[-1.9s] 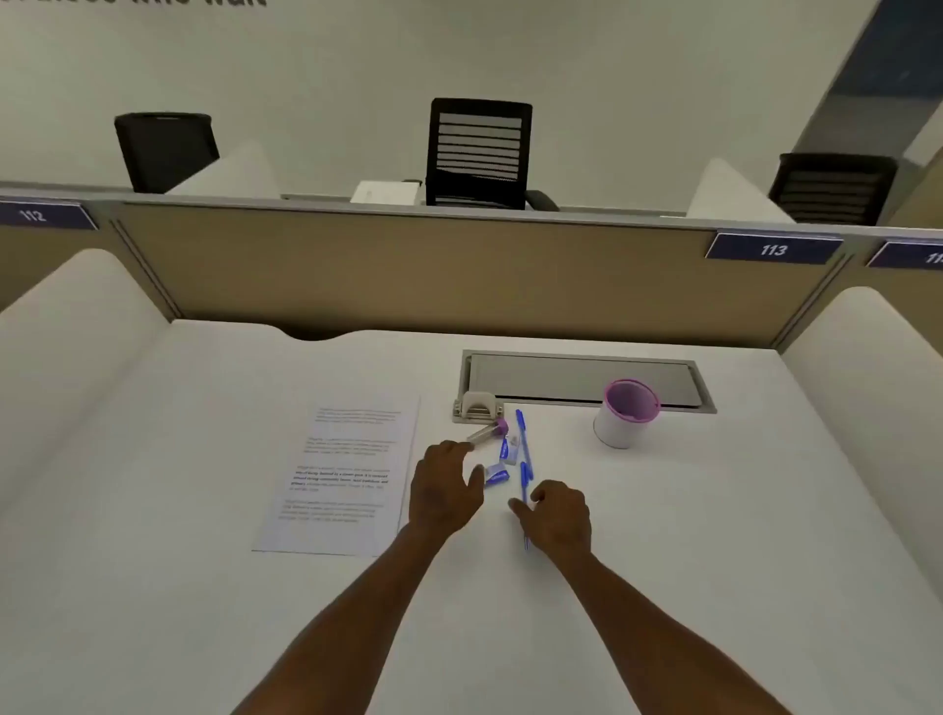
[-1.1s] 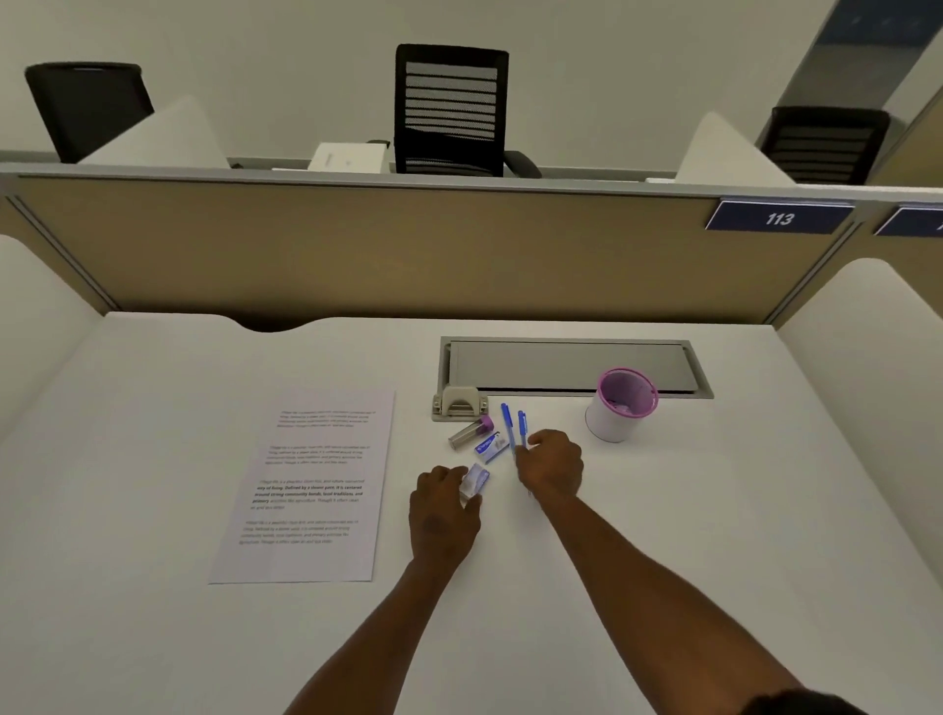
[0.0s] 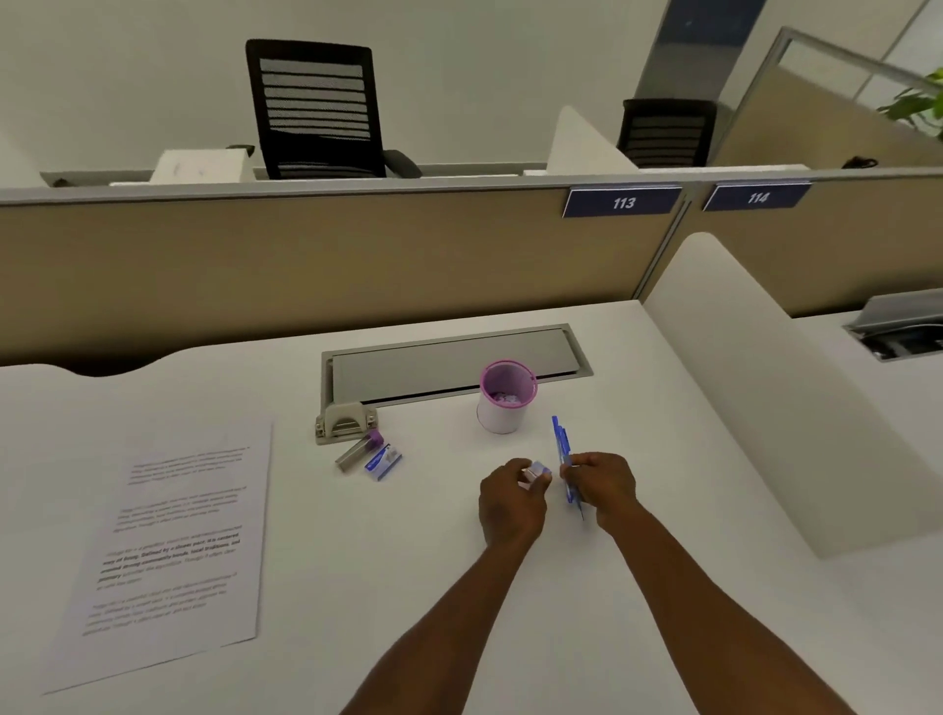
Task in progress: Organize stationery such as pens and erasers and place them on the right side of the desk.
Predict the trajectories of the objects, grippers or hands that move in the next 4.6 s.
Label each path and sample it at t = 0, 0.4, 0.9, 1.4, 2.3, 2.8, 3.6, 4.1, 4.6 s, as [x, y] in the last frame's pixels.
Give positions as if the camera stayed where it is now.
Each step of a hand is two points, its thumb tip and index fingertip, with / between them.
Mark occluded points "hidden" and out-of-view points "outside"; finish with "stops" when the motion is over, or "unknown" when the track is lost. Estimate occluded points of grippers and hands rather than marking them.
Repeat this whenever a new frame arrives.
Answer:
blue ballpoint pen: [570, 464] [596, 440] [607, 433] stops
blue ballpoint pen: [563, 457] [587, 431] [598, 432] stops
eraser in blue and white sleeve: [535, 472] [570, 436] [586, 438] stops
eraser in blue and white sleeve: [383, 461] [383, 461] [383, 461] [383, 461] [383, 461] [382, 455] [612, 436] [618, 438] [618, 439]
small clear tube with purple cap: [359, 450] [359, 450] [359, 450] [359, 450] [359, 450] [370, 444] [514, 510] [562, 506] [623, 468]
left hand: [549, 469]/[536, 466] [589, 441]/[564, 440] [598, 446]/[577, 434] [597, 444]/[574, 432] [387, 502]/[379, 489] [366, 461]/[361, 446] [511, 526]/[501, 489] [562, 518]/[548, 482] [627, 477]/[608, 445]
right hand: [559, 468]/[562, 467] [588, 440]/[590, 440] [607, 430]/[609, 424] [616, 433]/[610, 436] [417, 488]/[430, 459] [369, 458]/[389, 442] [615, 447]/[617, 444] [626, 439]/[627, 447] [628, 439]/[622, 442]

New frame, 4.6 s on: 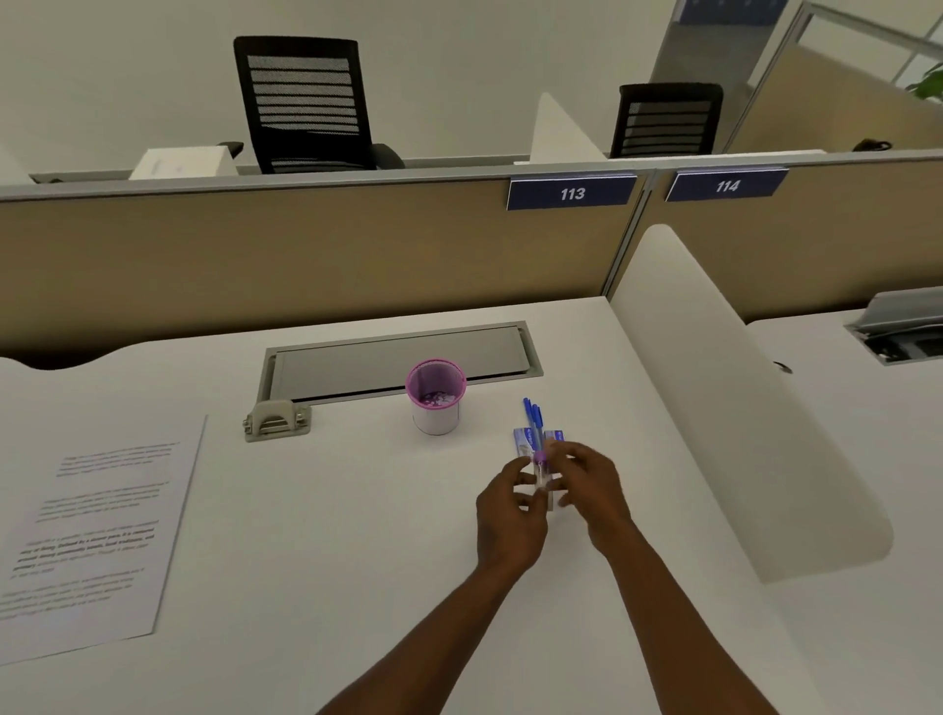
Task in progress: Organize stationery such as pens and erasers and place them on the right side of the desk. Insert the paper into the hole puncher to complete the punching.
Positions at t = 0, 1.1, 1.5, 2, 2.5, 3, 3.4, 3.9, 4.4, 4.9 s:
small clear tube with purple cap: [544, 476] [572, 434] stops
left hand: [541, 487]/[527, 452] [529, 460]/[510, 426] [520, 463]/[501, 428] [516, 467]/[499, 432] [434, 468]/[411, 431] [195, 477]/[132, 429] outside outside outside [10, 600]/outside
right hand: [548, 446]/[544, 449] [573, 422]/[577, 445] [596, 423]/[589, 445] [596, 428]/[593, 443] [506, 426]/[528, 382] [237, 447]/[265, 351] [8, 487]/[46, 370] outside/[8, 409] [22, 555]/[82, 470] [89, 619]/[141, 553]

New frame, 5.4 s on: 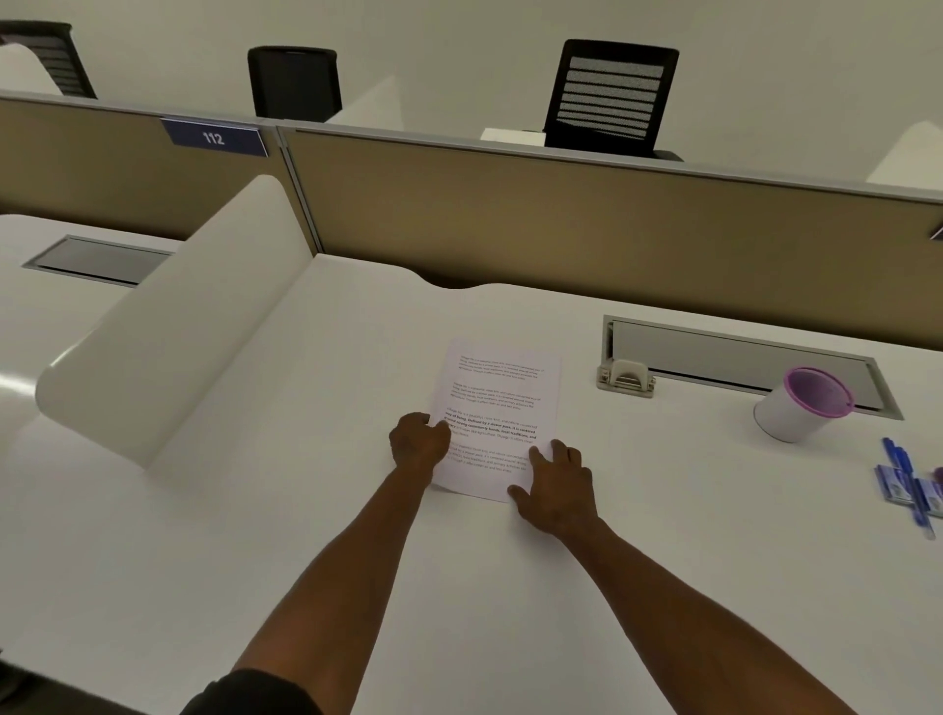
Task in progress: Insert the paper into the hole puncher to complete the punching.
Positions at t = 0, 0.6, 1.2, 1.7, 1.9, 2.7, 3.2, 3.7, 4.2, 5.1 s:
printed white paper sheets: [494, 417] [486, 414] [520, 421] [539, 445] [565, 445] [636, 454] [636, 449] [633, 448] [633, 444] [626, 442]
left hand: [443, 422]/[424, 418] [427, 433]/[426, 415] [444, 431]/[447, 412] [467, 417]/[466, 417] [475, 401]/[476, 416] [552, 400]/[549, 397] [544, 399]/[550, 395] [544, 397]/[545, 386] [545, 391]/[544, 373] [544, 386]/[541, 370]
right hand: [510, 485]/[534, 450] [520, 454]/[542, 430] [566, 339]/[579, 325] [614, 403]/[612, 405] [648, 428]/[644, 433] [727, 469]/[722, 464] [725, 456]/[719, 454] [726, 445]/[717, 450] [727, 446]/[718, 450] [723, 436]/[716, 440]

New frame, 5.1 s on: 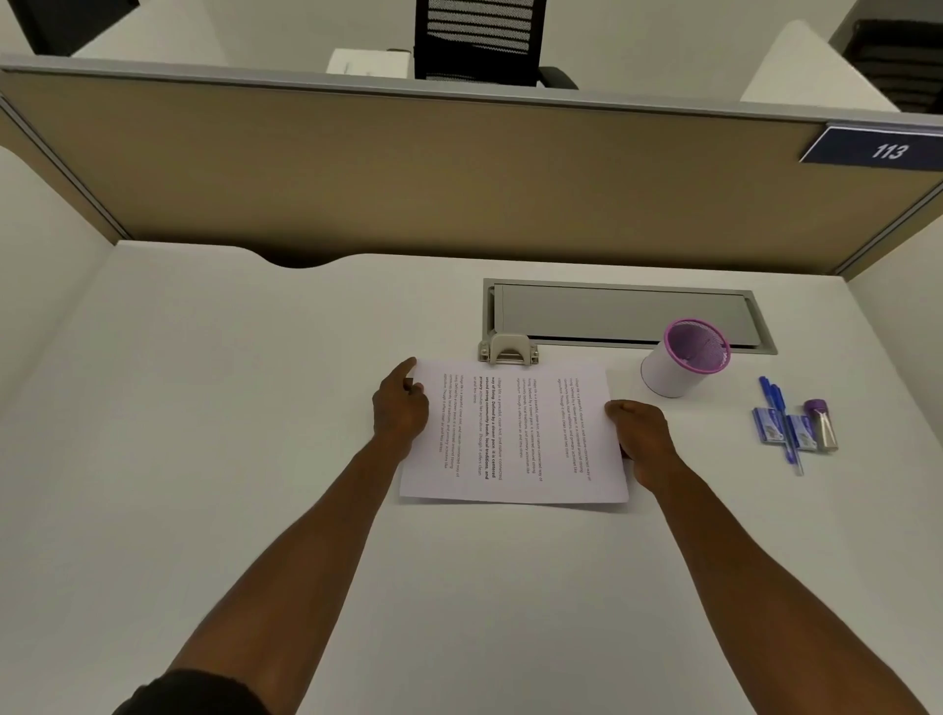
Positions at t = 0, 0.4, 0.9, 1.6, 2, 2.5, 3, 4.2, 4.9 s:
left hand: [413, 382]/[411, 361] [411, 377]/[409, 360] [410, 374]/[424, 356] [446, 361]/[437, 336] [476, 346]/[482, 316] [479, 351]/[484, 322] [478, 350]/[483, 321] [476, 351]/[483, 321] [454, 343]/[454, 337]
right hand: [609, 407]/[601, 413] [608, 388]/[610, 372] [598, 380]/[589, 367] [581, 374]/[596, 355] [512, 358]/[513, 329] [503, 385]/[510, 338] [501, 379]/[508, 339] [533, 377]/[552, 335] [580, 399]/[614, 373]

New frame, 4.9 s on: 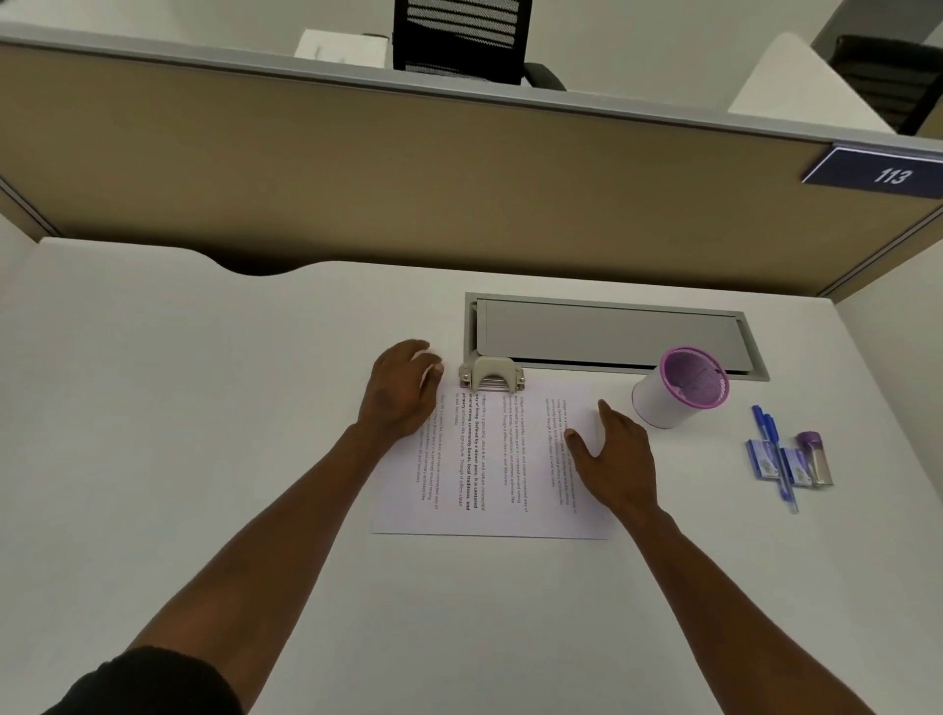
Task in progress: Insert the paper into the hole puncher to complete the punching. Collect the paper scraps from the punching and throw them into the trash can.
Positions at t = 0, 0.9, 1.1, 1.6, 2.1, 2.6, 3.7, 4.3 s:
printed white paper sheets: [495, 454] [506, 474] [511, 493] [516, 530] [517, 565] [536, 559] [589, 531] [581, 532]
left hand: [433, 368]/[433, 359] [446, 422]/[440, 392] [450, 440]/[443, 411] [455, 468]/[447, 431] [433, 507]/[439, 503] [430, 543]/[435, 539] [492, 518]/[511, 494] [480, 521]/[506, 500]
right hand: [570, 431]/[605, 402] [539, 435]/[565, 385] [540, 449]/[565, 397] [543, 478]/[566, 423] [597, 509]/[643, 472] [613, 561]/[640, 552] [650, 543]/[657, 517] [631, 543]/[634, 521]

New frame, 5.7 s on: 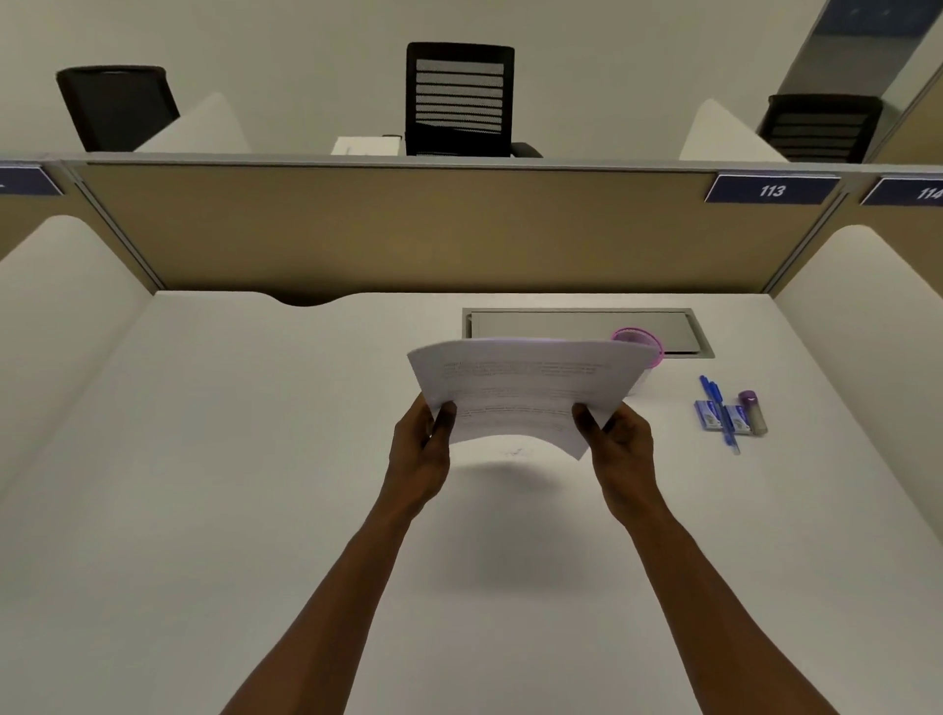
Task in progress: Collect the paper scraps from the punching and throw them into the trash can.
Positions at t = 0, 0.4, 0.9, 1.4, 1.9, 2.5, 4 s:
printed white paper sheets: [523, 395] [485, 368] [373, 407] [360, 367] [371, 386] stops
left hand: [450, 400]/[462, 385] [399, 381]/[410, 378] [302, 406]/[309, 399] [296, 360]/[298, 349] [310, 379]/[308, 366] [327, 381]/[310, 377] [319, 398]/[300, 385]
right hand: [576, 406]/[576, 387] [532, 386]/[528, 372] [435, 394]/[428, 393] [419, 352]/[407, 360] [428, 377]/[419, 377] [430, 383]/[428, 375] [436, 409]/[427, 408]

